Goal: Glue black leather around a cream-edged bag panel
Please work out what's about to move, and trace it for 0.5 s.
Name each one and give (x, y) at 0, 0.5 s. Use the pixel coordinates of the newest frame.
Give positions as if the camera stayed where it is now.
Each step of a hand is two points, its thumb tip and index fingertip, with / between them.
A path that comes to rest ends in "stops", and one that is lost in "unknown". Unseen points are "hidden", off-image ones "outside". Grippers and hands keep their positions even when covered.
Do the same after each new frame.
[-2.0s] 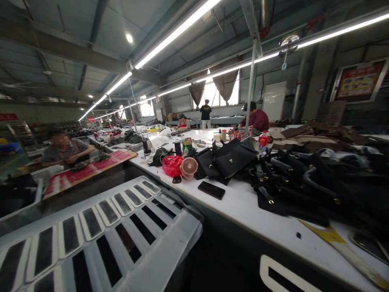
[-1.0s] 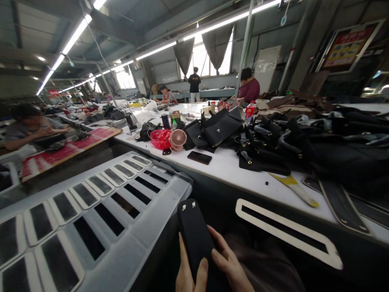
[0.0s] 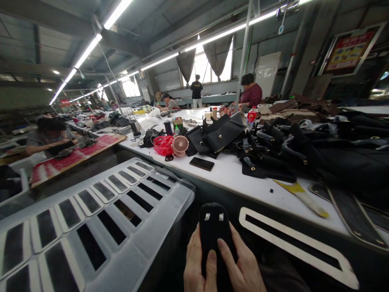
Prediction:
black leather piece with two metal tabs: (215, 239) (218, 248)
right hand: (223, 243)/(222, 221) (228, 247)/(222, 232)

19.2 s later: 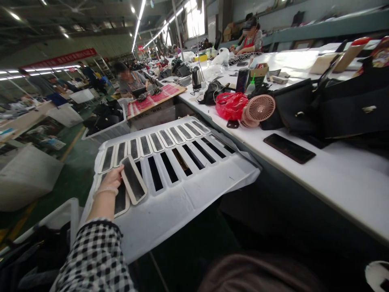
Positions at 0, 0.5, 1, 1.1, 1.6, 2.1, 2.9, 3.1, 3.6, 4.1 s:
cream-edged black rectangular panel: (134, 180) (185, 197) outside hidden hidden hidden outside outside outside outside

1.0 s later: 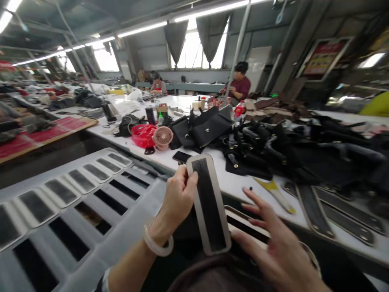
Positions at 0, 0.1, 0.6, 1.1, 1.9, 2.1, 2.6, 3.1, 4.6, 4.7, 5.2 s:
cream-edged black rectangular panel: (208, 204) (236, 200) (298, 202) (309, 210) (263, 225) (261, 231) (257, 229) (264, 235) (262, 235) stops
black leather bag with cream oval rim: (258, 232) (258, 232) (258, 232) (273, 231) (263, 240) (261, 246) (255, 242) (259, 244) (250, 240) (250, 241) (245, 240)
left hand: (197, 173)/(196, 179) (224, 174)/(224, 181) (213, 197)/(212, 200) (221, 212)/(221, 214) (216, 212)/(224, 213) (216, 212)/(226, 214) (217, 210)/(227, 210) (217, 211)/(225, 210) stops
right hand: (240, 229)/(245, 196) (234, 213)/(249, 180) (289, 219)/(312, 191) (298, 223)/(316, 199) (274, 242)/(262, 209) (269, 240)/(253, 212) (268, 242)/(251, 219) (262, 219)/(249, 214) (256, 227)/(246, 216) (258, 229)/(244, 213) (252, 238)/(228, 223)

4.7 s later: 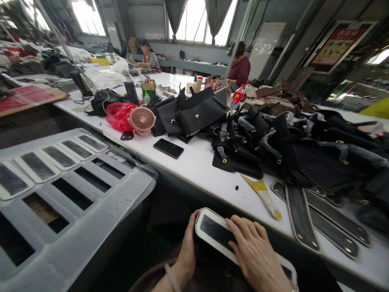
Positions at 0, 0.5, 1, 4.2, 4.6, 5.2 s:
black leather bag with cream oval rim: (223, 264) (218, 263) (218, 266) (237, 259) (233, 258) (233, 257)
left hand: (192, 215)/(202, 210) (192, 216)/(201, 211) (194, 218)/(199, 212) outside/(304, 290) outside outside/(301, 291)
right hand: (236, 239)/(223, 219) (227, 253)/(202, 233) (201, 230)/(200, 231) unknown

